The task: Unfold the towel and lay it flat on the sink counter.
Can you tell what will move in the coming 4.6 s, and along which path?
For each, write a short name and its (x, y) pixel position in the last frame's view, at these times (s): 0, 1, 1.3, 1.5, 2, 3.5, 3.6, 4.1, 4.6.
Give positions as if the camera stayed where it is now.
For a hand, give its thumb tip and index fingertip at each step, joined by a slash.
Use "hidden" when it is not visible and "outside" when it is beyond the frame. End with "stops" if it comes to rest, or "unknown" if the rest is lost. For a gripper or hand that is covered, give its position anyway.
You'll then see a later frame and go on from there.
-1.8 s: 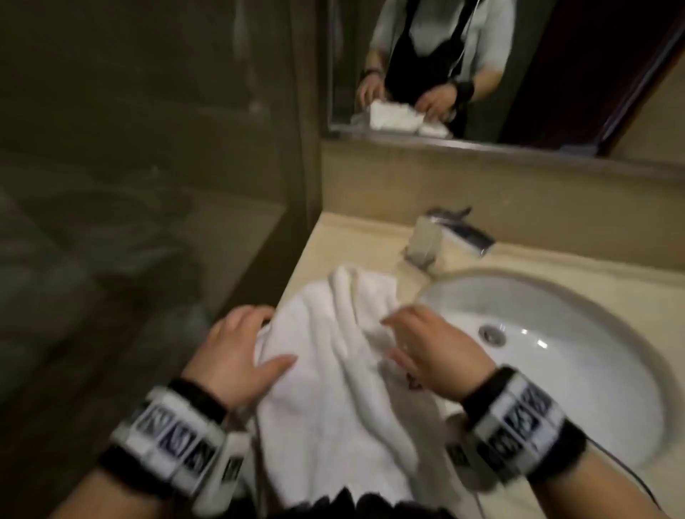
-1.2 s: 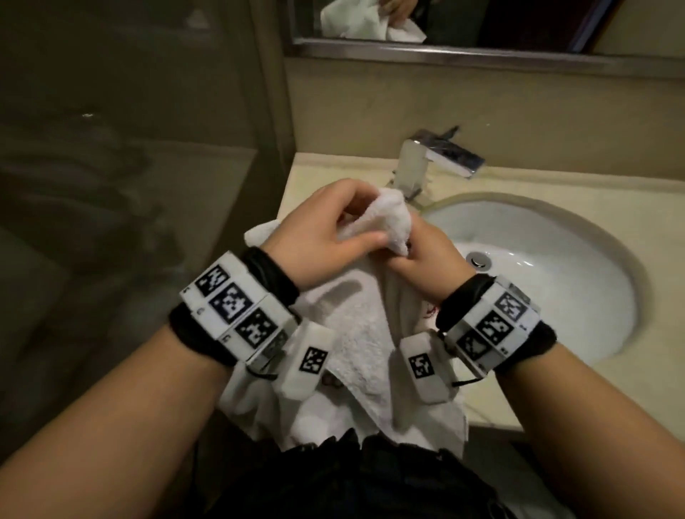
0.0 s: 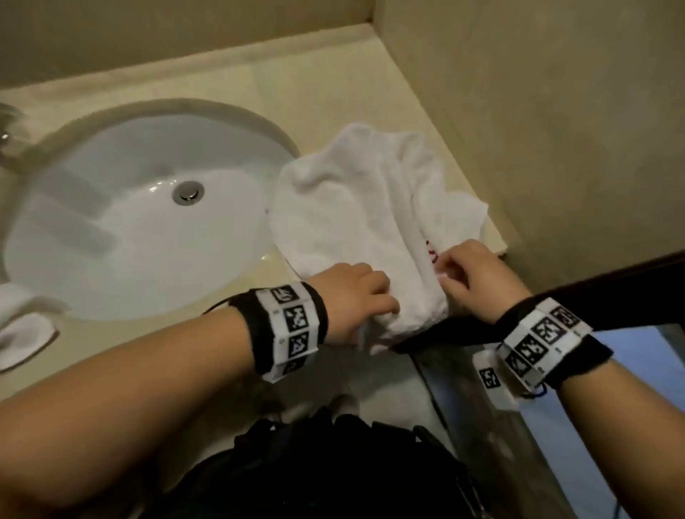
white towel with red flower logo: (375, 230) (402, 230) (384, 270) (364, 275) (355, 251) (309, 174) (307, 174) (302, 178) (303, 181)
left hand: (367, 331)/(396, 300) (384, 181)/(390, 148) (380, 190)/(383, 188) (360, 200)/(336, 172) (260, 76)/(275, 56) (184, 96)/(165, 70) (163, 80)/(146, 66) (131, 69)/(134, 90) (171, 82)/(160, 72)
right hand: (437, 282)/(437, 267) (422, 137)/(413, 128) (365, 211)/(367, 98) (343, 182)/(343, 163) (343, 97)/(352, 103) (335, 72)/(341, 71) (330, 71)/(335, 68) (369, 68)/(373, 68) (376, 66)/(376, 64)

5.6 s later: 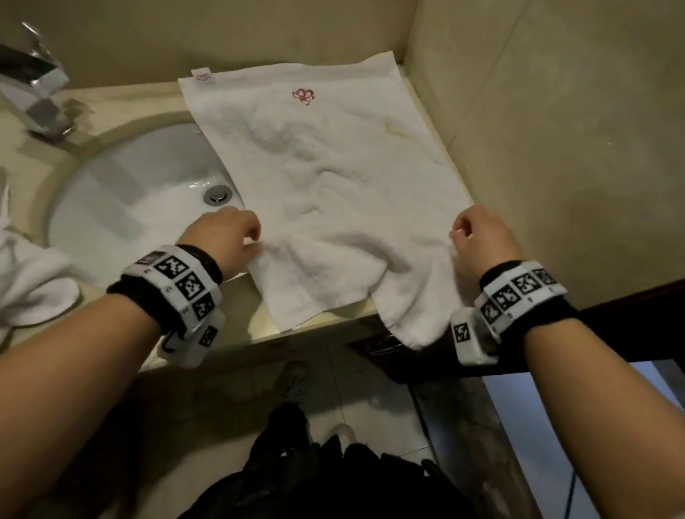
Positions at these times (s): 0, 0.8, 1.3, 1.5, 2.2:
white towel with red flower logo: (337, 193) (336, 180) (346, 215) (352, 233) (335, 226)
left hand: (263, 242)/(256, 237) (306, 232)/(311, 230) (276, 288)/(255, 311) (261, 307)/(253, 310) (229, 325)/(227, 327)
right hand: (452, 231)/(453, 232) (457, 235)/(449, 219) (507, 297)/(492, 290) (478, 348)/(465, 346) (464, 244)/(469, 265)

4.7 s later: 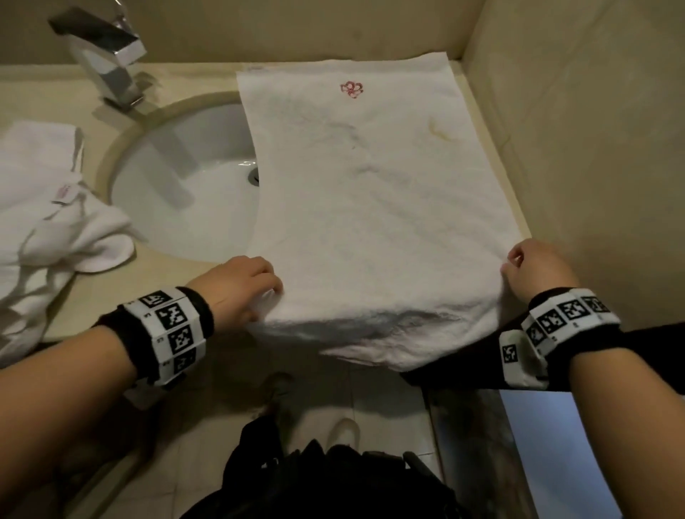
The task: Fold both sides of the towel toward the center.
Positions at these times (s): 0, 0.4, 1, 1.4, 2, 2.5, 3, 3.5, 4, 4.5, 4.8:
white towel with red flower logo: (375, 214) (369, 201) (343, 190) (343, 191) (361, 196) (444, 204) (406, 167) (413, 122) (420, 156) (415, 166) (410, 160)
left hand: (266, 313)/(287, 284) (291, 287)/(297, 280) (284, 267)/(299, 264) (295, 243)/(304, 245) (314, 207)/(322, 209) (477, 180)/(482, 184) (386, 138)/(396, 135) (284, 67)/(296, 64) (341, 46)/(338, 46) (373, 88)/(357, 87) (358, 84)/(350, 80)
right hand: (508, 264)/(510, 262) (305, 300)/(309, 310) (331, 295)/(333, 283) (410, 345)/(401, 341) (436, 365)/(423, 362) (586, 370)/(578, 368) (434, 167)/(440, 156) (358, 106)/(356, 98) (471, 94)/(473, 113) (463, 106)/(469, 115) (452, 85)/(460, 95)

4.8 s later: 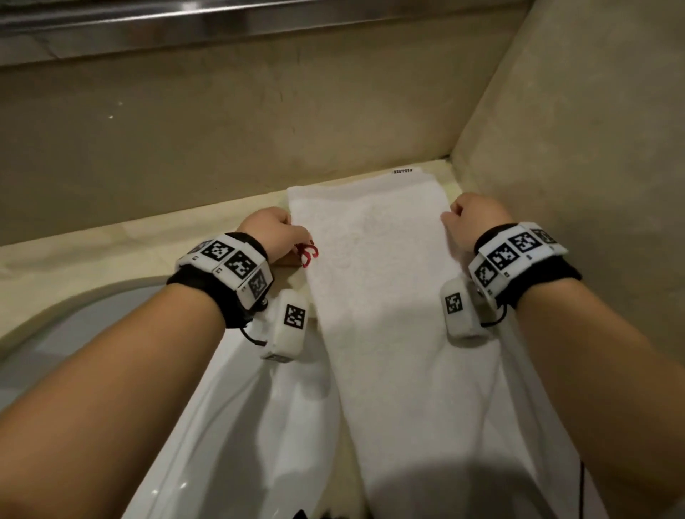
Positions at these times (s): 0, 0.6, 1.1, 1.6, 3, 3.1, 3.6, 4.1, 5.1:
white towel with red flower logo: (401, 342) (394, 335) (395, 347) (409, 374) (430, 426) (434, 430) (424, 494) outside outside
left hand: (308, 234)/(295, 237) (289, 196)/(285, 205) (316, 244)/(290, 240) (329, 259)/(301, 258) (368, 401)/(363, 388) (378, 421)/(369, 415) (356, 497)/(352, 510) outside outside
right hand: (445, 211)/(456, 215) (425, 187)/(437, 196) (430, 194)/(444, 209) (475, 261)/(468, 278) (542, 393)/(542, 421) (556, 407)/(534, 405) (552, 486)/(553, 515) outside outside

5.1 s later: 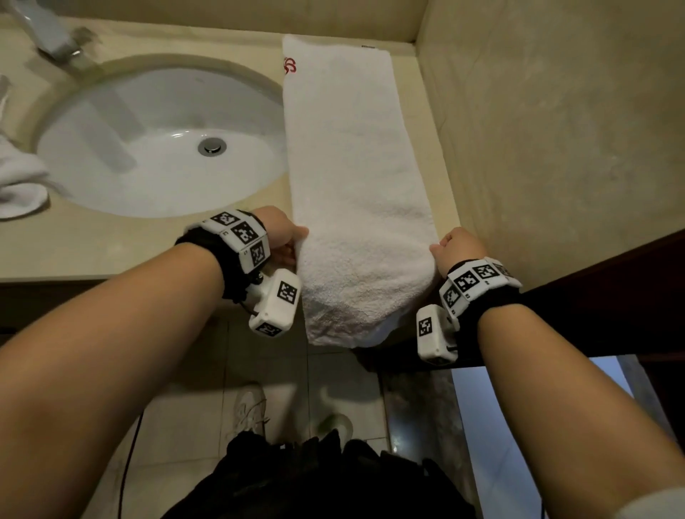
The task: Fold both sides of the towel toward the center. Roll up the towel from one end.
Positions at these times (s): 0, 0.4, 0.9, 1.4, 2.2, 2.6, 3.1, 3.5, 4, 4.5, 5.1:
white towel with red flower logo: (359, 193) (349, 194) (345, 141) (347, 136) (352, 159) (351, 95) (347, 117) (343, 111) (344, 119) (342, 134) (348, 137)
left hand: (307, 230)/(300, 240) (288, 186)/(281, 192) (303, 88)/(296, 70) (296, 95)/(296, 86) (287, 98)/(297, 83) outside (304, 40)/(300, 29) (294, 9)/(289, 6) (284, 41)/(277, 35) (302, 239)/(314, 229) (302, 239)/(305, 237)
right hand: (432, 245)/(442, 248) (418, 195)/(407, 194) (372, 86)/(371, 79) (365, 92)/(372, 94) (388, 101)/(392, 97) outside (382, 59)/(387, 50) (382, 32)/(389, 45) (403, 21)/(404, 30) (370, 202)/(365, 204) (378, 267)/(370, 245)

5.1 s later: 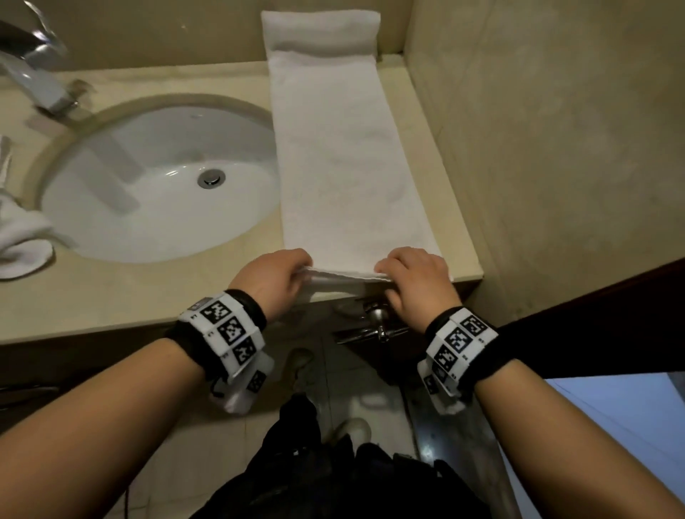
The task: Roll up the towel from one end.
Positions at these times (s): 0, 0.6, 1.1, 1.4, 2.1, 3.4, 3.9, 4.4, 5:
white towel with red flower logo: (342, 161) (330, 161) (329, 150) (326, 147) (328, 140) (329, 139) (329, 137) stops
left hand: (306, 270)/(308, 267) (293, 269)/(306, 254) (284, 244)/(287, 235) (293, 225)/(296, 222) (295, 212)/(294, 206) (306, 201)/(315, 187) (314, 191)/(310, 180) (313, 178)/(318, 175) (311, 181)/(312, 163)
right hand: (386, 291)/(376, 268) (394, 259)/(390, 255) (388, 235)/(391, 228) (366, 241)/(367, 225) (352, 241)/(352, 219) (355, 202)/(355, 193) (347, 197)/(349, 182) (337, 185)/(341, 165) (332, 187)/(338, 162)

